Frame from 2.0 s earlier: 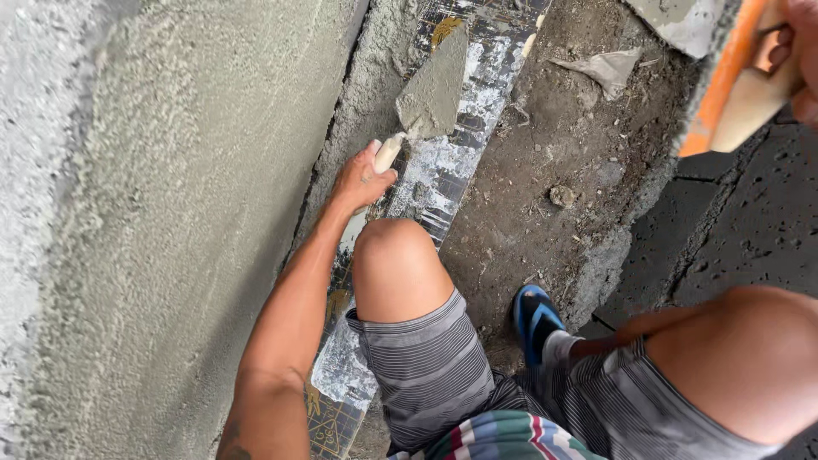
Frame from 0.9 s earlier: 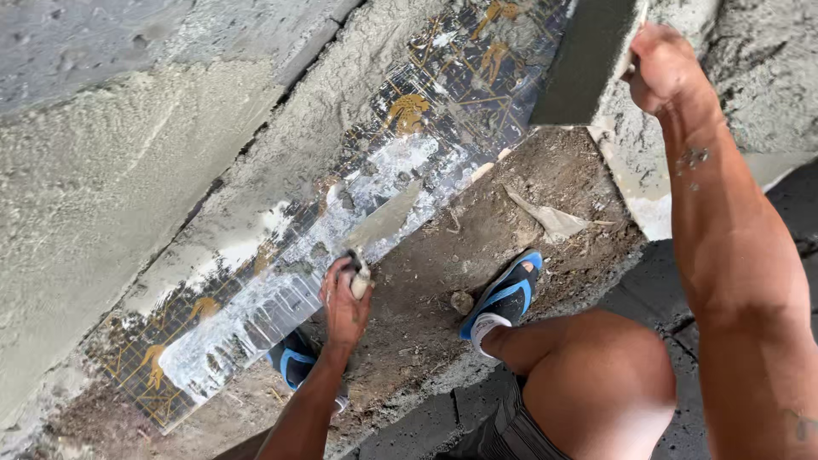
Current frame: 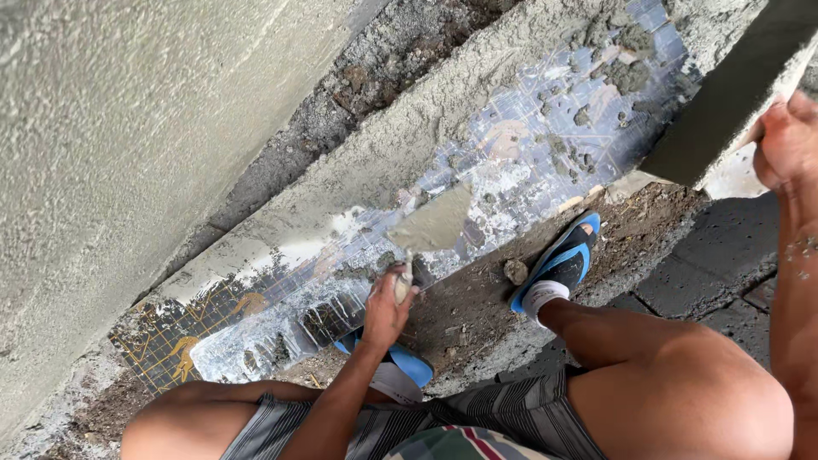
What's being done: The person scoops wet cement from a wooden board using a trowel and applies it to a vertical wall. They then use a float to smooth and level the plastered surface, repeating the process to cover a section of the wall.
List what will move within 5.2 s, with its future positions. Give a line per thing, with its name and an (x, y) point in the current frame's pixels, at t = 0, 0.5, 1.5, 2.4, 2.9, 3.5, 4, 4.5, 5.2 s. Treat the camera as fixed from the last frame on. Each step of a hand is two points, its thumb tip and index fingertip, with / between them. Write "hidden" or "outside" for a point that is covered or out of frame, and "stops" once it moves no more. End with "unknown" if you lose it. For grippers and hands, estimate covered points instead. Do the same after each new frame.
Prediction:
pointed steel trowel with cream handle: (427, 227) (298, 215) (366, 145) (402, 180) (411, 175) (461, 217) (409, 235) (444, 246) (445, 216)
orange plastering float with cream handle: (735, 87) (721, 45) outside (483, 86) (465, 144) (524, 179) (623, 187) (672, 206) (660, 195)
long dark cement-splattered board with yellow grid: (415, 192) (412, 203) (411, 212) (402, 217) (404, 216) (416, 218) (407, 205) (406, 205) (382, 172)
left hand: (417, 285)/(402, 266) (329, 276)/(304, 269) (385, 214)/(366, 205) (444, 241)/(418, 220) (443, 248)/(405, 211) (445, 308)/(468, 279) (410, 287)/(396, 274) (431, 292)/(423, 273) (404, 264)/(400, 250)
right hand: (765, 82)/(744, 83) (696, 1)/(677, 15) outside (481, 86)/(459, 65) (462, 145)/(459, 120) (482, 195)/(477, 174) (585, 192)/(582, 170) (624, 201)/(621, 179) (605, 207)/(602, 186)

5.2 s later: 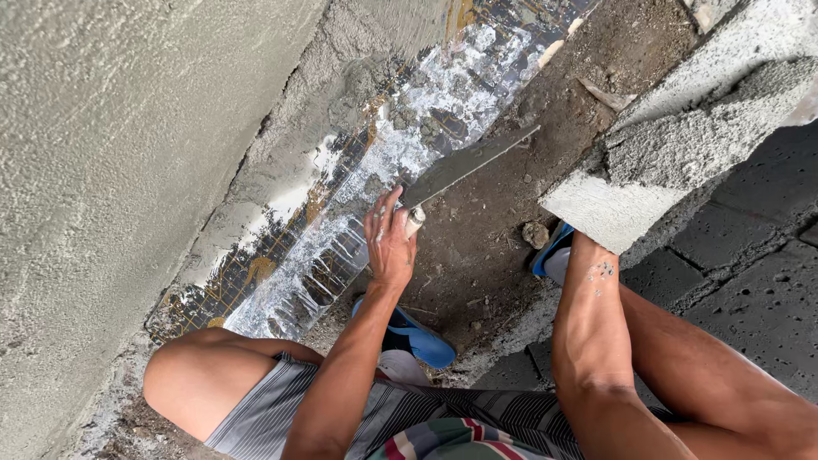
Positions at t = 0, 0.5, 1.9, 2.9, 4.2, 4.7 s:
pointed steel trowel with cream handle: (450, 176) (466, 187) (284, 225) (244, 237) (366, 200) (377, 204)
orange plastering float with cream handle: (684, 121) (676, 123) (450, 80) (370, 20) (341, 8) outside
left hand: (412, 231)/(407, 216) (401, 228)/(406, 201) (288, 268)/(274, 255) (326, 301)/(312, 306) (358, 275)/(337, 251) (360, 274)/(338, 245)
right hand: (621, 143)/(617, 122) (633, 128)/(629, 107) (442, 87)/(434, 74) (379, 1)/outside (340, 15)/outside outside

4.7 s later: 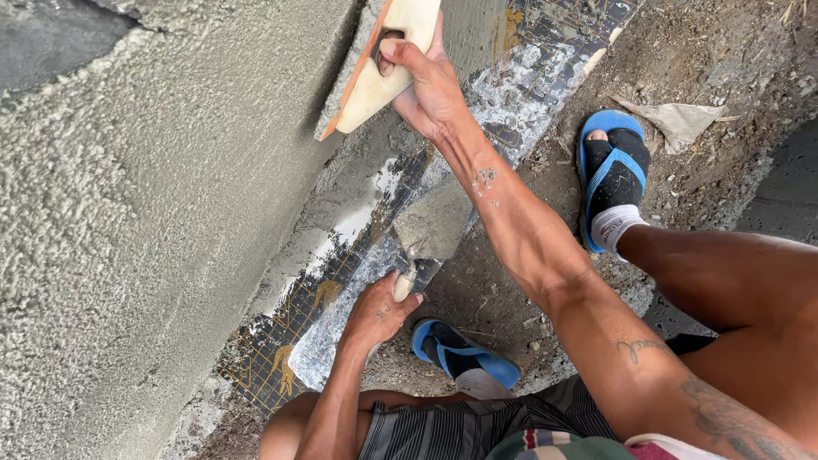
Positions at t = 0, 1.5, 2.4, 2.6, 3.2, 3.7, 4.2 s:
pointed steel trowel with cream handle: (429, 230) (434, 264) (443, 248) (440, 241) (440, 254) (440, 246) (449, 149)
orange plastering float with cream handle: (377, 54) (397, 78) (354, 73) (306, 88) (392, 64) (339, 82) outside
left hand: (422, 298)/(395, 274) (419, 332)/(401, 314) (422, 313)/(409, 298) (422, 303)/(408, 288) (423, 313)/(411, 298) (424, 300)/(410, 280) (452, 217)/(425, 174)
right hand: (386, 52)/(405, 4) (387, 69)/(394, 50) (379, 43)/(395, 23) (349, 39)/(363, 56) (384, 74)/(400, 50) (354, 61)/(374, 7) outside

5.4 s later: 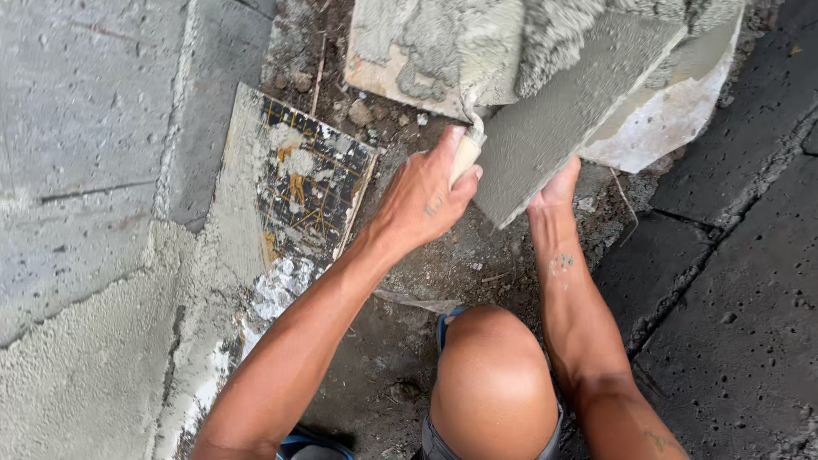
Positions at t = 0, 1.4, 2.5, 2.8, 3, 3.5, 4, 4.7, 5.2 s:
pointed steel trowel with cream handle: (486, 70) (208, 433) (235, 318) (271, 232) (330, 132) (531, 74) (490, 96) (128, 352) (173, 418)
orange plastering float with cream handle: (578, 109) (231, 218) (22, 368) (369, 185) (508, 173) (605, 152) (596, 121) (338, 216) (213, 230)
left hand: (476, 169)/(467, 131) outside (232, 401)/(231, 377) (266, 299)/(263, 287) (327, 193)/(316, 175) (545, 95)/(531, 95) (467, 172)/(461, 140) (152, 457)/(135, 419) outside
right hand: (572, 122)/(545, 106) (225, 226)/(229, 204) (34, 354)/(28, 319) (374, 176)/(366, 145) (506, 202)/(511, 174) (608, 153)/(580, 135) (581, 123)/(556, 108) (343, 210)/(323, 207) (208, 220)/(210, 204)

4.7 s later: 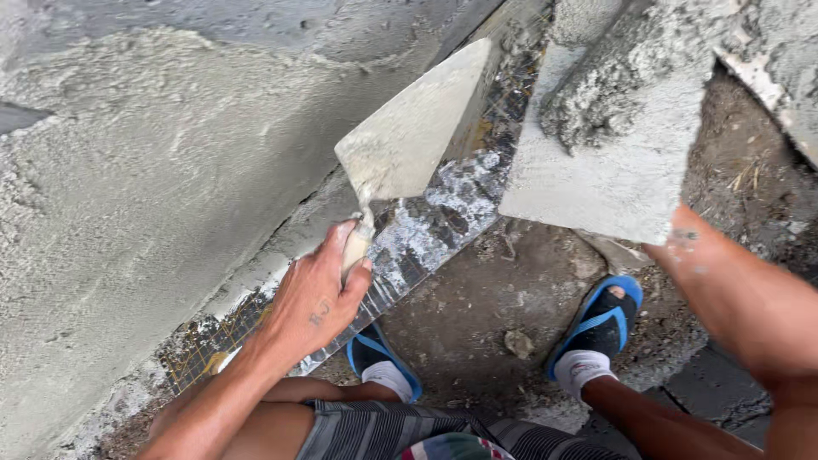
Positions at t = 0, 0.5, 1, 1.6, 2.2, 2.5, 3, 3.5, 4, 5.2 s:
pointed steel trowel with cream handle: (399, 143) (313, 260) (346, 264) (379, 241) (363, 276) (358, 272) (365, 246) (372, 270) (365, 268) (508, 158)
orange plastering float with cream handle: (616, 121) (428, 102) (382, 90) (228, 102) (454, 102) (390, 90) (157, 97) (444, 113) (383, 106) (684, 116)
left hand: (365, 260)/(353, 218) (273, 340)/(264, 331) (304, 328)/(292, 295) (325, 315)/(316, 283) (320, 330)/(311, 301) (319, 328)/(312, 307) (313, 319)/(306, 305) (335, 326)/(322, 295) (328, 325)/(318, 290) (461, 235)/(459, 202)
right hand: (635, 115)/(598, 109) (435, 89)/(444, 75) (395, 91)/(414, 73) (258, 114)/(306, 76) (455, 103)/(470, 78) (403, 83)/(428, 55) (205, 168)/(243, 99) (438, 122)/(460, 97) (386, 115)/(414, 85) (681, 133)/(732, 80)

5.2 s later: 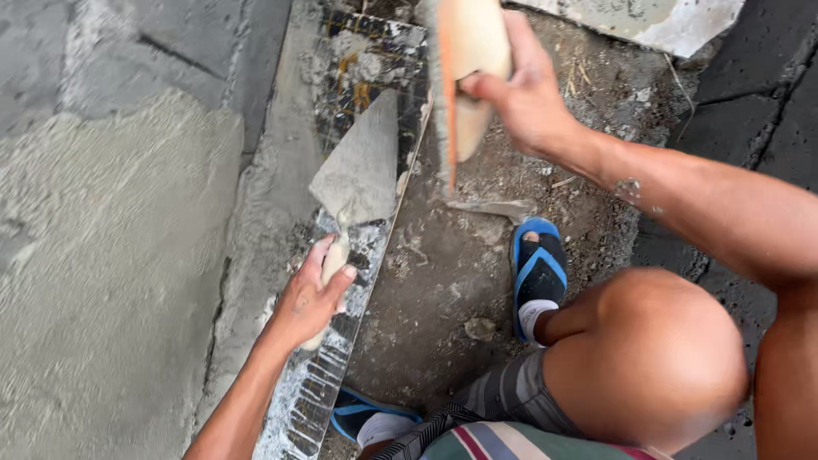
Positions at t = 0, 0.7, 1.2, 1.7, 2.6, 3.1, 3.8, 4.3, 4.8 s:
pointed steel trowel with cream handle: (354, 179) outside outside outside (522, 3) outside outside (275, 89) (258, 312)
orange plastering float with cream handle: (463, 70) (653, 97) (638, 61) (571, 9) (614, 67) (662, 53) (593, 5) (491, 46) (282, 135)
left hand: (351, 272)/(338, 241) (565, 27)/(553, 30) (561, 34)/(550, 7) (473, 109)/(488, 51) (516, 56)/(511, 60) outside (526, 47)/outside (346, 230)/(290, 173) (280, 381)/(271, 359)
right hand: (470, 85)/(477, 21) (640, 124)/(659, 92) (657, 71)/(640, 50) (565, 12)/(518, 6) (621, 71)/(581, 59) (668, 56)/(629, 42) (587, 6)/outside (509, 46)/(461, 55) (305, 123)/(277, 130)

